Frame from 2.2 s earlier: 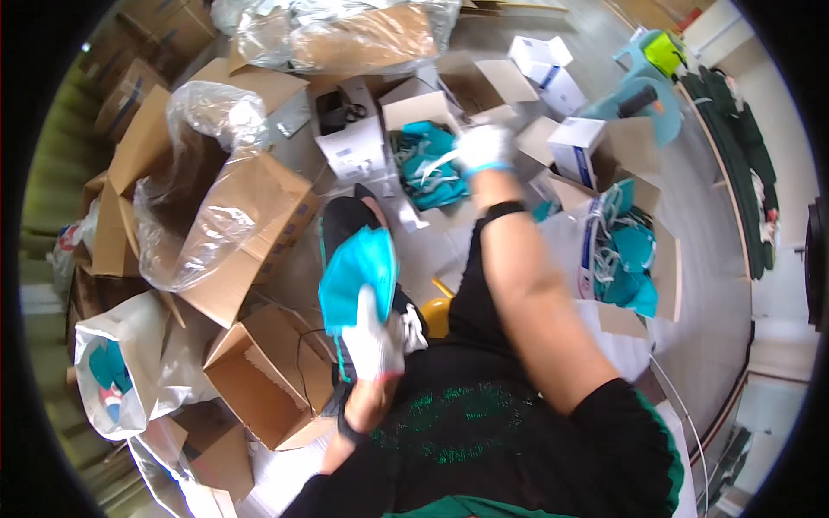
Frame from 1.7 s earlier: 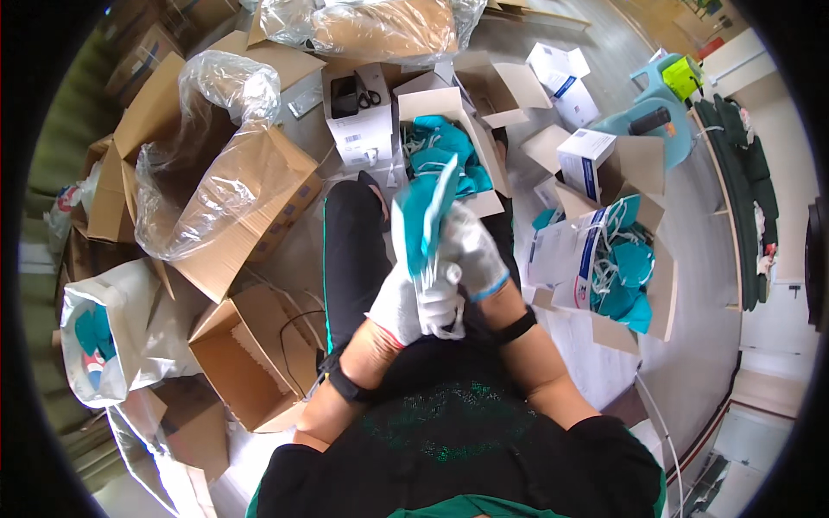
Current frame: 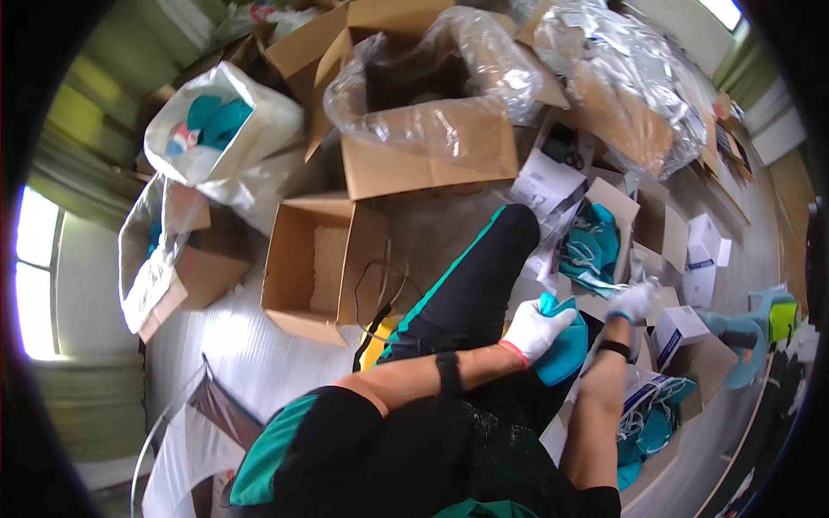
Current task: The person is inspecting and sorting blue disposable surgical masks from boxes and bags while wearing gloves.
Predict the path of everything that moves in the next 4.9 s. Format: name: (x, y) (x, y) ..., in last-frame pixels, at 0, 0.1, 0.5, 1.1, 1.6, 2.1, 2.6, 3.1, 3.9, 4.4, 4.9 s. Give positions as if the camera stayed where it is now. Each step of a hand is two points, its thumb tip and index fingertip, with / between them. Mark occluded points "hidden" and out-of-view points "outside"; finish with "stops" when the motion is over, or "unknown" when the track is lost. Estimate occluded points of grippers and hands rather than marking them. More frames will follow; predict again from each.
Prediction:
stack of teal masks: (562, 342) (537, 309) (465, 213) hidden hidden hidden hidden hidden hidden hidden hidden
bundle of white mask straps: (619, 285) (657, 295) (597, 333) (604, 278) (627, 289) (629, 289) (552, 386) (642, 389) (638, 303) (593, 325) (583, 384)
left hand: (567, 304)/(563, 301) (538, 286)/(536, 286) (441, 207)/(438, 205) (441, 169)/(449, 157) (587, 310)/(618, 292) (599, 308)/(594, 309) (534, 387)/(536, 382) (476, 326)/(464, 324) (623, 288)/(612, 325) (592, 340)/(579, 352) (544, 345)/(521, 357)
right hand: (637, 270)/(634, 281) (666, 289)/(655, 293) (631, 318)/(621, 327) (644, 263)/(640, 271) (680, 257)/(671, 271) (657, 269)/(647, 258) (555, 401)/(555, 397) (635, 397)/(636, 387) (652, 281)/(641, 276) (586, 342)/(595, 338) (589, 390)/(596, 381)

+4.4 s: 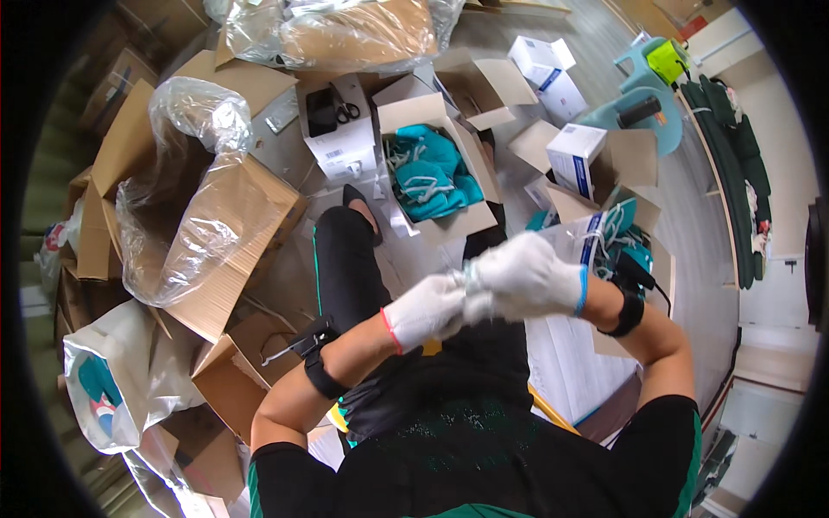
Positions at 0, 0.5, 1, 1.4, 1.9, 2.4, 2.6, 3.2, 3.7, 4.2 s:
bundle of white mask straps: (469, 278) (502, 350) (416, 222) (308, 248) (188, 231) hidden hidden hidden hidden hidden
stack of teal masks: hidden hidden hidden hidden hidden (421, 168) (407, 186) (403, 177) (406, 197) (440, 188)
left hand: (480, 294)/(477, 314) (423, 368)/(415, 392) (198, 381)/(215, 372) (304, 308)/(270, 288) (210, 228)/(206, 221) (217, 186)/(203, 166) (378, 198)/(366, 152) (394, 190)/(386, 185) (395, 206)/(392, 198) (428, 196)/(426, 185)
right hand: (475, 300)/(482, 287) (513, 350)/(512, 339) (418, 228)/(417, 233) (307, 246)/(302, 260) (403, 233)/(392, 237) (438, 177)/(444, 172) (437, 181)/(433, 171) (444, 160)/(453, 135) (442, 155)/(448, 142) (438, 158)/(433, 156)

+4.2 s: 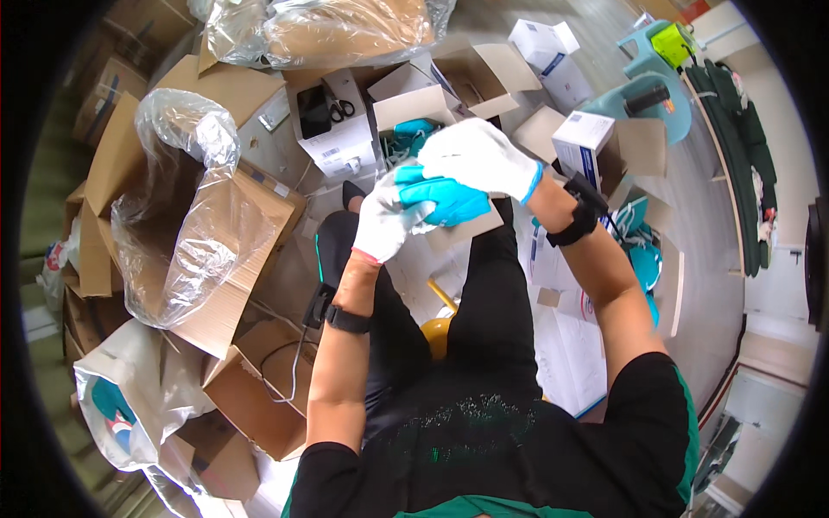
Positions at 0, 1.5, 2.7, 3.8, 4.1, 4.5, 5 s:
stack of teal masks: (443, 197) (465, 271) (489, 233) (481, 232) (470, 216) (496, 253) (448, 266)
left hand: (430, 206)/(428, 193) (379, 174)/(391, 181) (474, 258)/(479, 249) (435, 216)/(449, 221) (462, 246)/(469, 254) (472, 264)/(489, 285) (415, 273)/(439, 275)
right hand: (440, 165)/(434, 162) (455, 299)/(452, 280) (491, 264)/(483, 252) (483, 266)/(480, 254) (506, 216)/(497, 218) (518, 194)/(497, 208) (501, 205)/(484, 228)

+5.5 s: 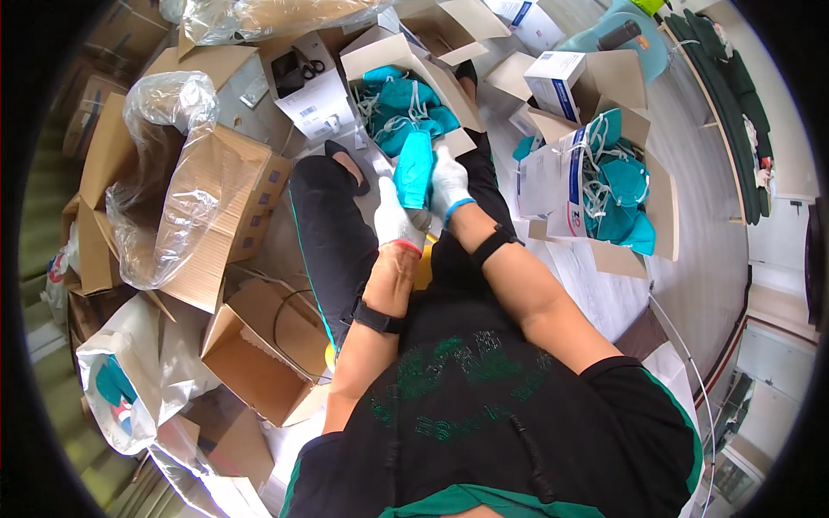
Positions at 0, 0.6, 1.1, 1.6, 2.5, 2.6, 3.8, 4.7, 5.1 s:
stack of teal masks: (414, 170) (429, 196) (422, 197) (423, 146) (325, 209) (303, 225) hidden hidden hidden
bundle of white mask straps: hidden hidden (396, 213) (375, 156) (408, 239) (408, 243) (315, 220) (348, 208) (343, 212)
left hand: (380, 177)/(402, 200) (410, 209)/(413, 232) (373, 191)/(391, 204) (358, 159)/(380, 172) (397, 213)/(410, 228) (397, 213)/(408, 232) (263, 186)/(270, 220) (330, 172)/(328, 196) (320, 200)/(320, 208)
right hand: (442, 146)/(427, 154) (437, 148)/(414, 173) (433, 149)/(416, 170) (416, 139)/(406, 147) (293, 188)/(302, 178) (264, 215)/(273, 199) (353, 183)/(339, 182) (346, 189)/(354, 200) (391, 249)/(399, 265)

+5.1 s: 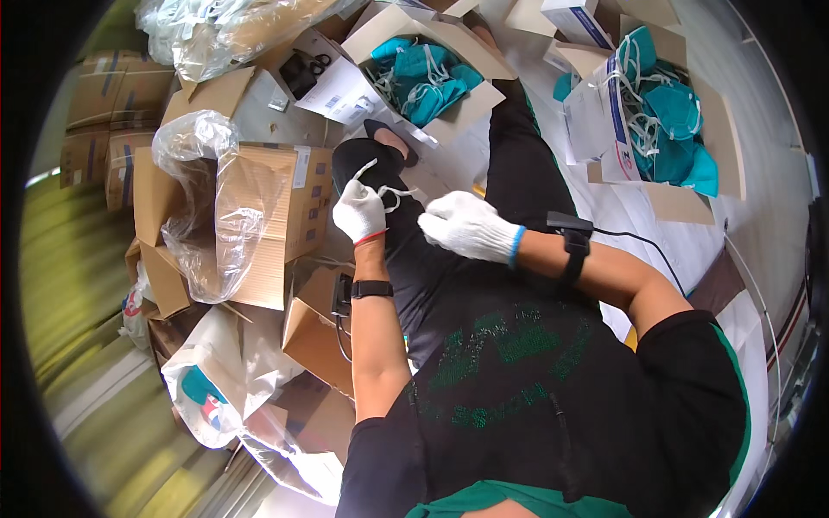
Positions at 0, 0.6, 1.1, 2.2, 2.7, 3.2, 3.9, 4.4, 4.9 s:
bundle of white mask straps: (383, 193) (367, 197) (372, 181) (344, 207) (358, 216) (353, 222) (356, 224) (382, 219) (388, 227)
left hand: (358, 187)/(360, 195) (350, 182)/(348, 197) (360, 175)/(364, 184) (309, 193)/(327, 201) (298, 210)/(317, 216) (302, 213)/(323, 223) (347, 207)/(359, 209) (371, 206)/(373, 211) (361, 201)/(369, 217)
right hand: (428, 226)/(442, 239) (361, 171)/(358, 163) (383, 190)/(389, 185) (372, 196)/(369, 191) (386, 195)/(386, 189) (384, 220)/(385, 202) (373, 208)/(377, 201) (408, 239)/(410, 237) (431, 226)/(428, 231)

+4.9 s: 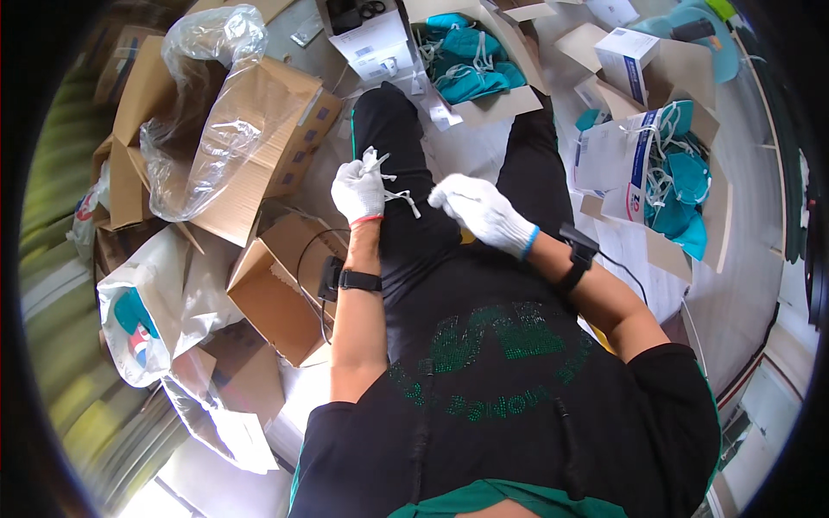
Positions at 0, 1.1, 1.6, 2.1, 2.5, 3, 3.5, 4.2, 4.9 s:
bundle of white mask straps: (386, 189) (402, 185) (371, 181) (336, 178) (117, 147) (193, 123) (207, 108) hidden hidden
left hand: (368, 153)/(369, 173) (386, 177)/(386, 185) (391, 187)/(380, 169) (337, 176)/(332, 168) (135, 138)/(134, 136) (178, 107)/(184, 107) (180, 101)/(186, 95) (277, 64)/(281, 62) (343, 27)/(330, 32)
right hand: (444, 200)/(437, 204) (456, 228)/(462, 237) (196, 261)/(198, 247) (350, 162)/(323, 163) (521, 149)/(516, 164) (516, 159)/(514, 168) (527, 155)/(522, 164) (507, 162)/(504, 163) (467, 71)/(465, 51)

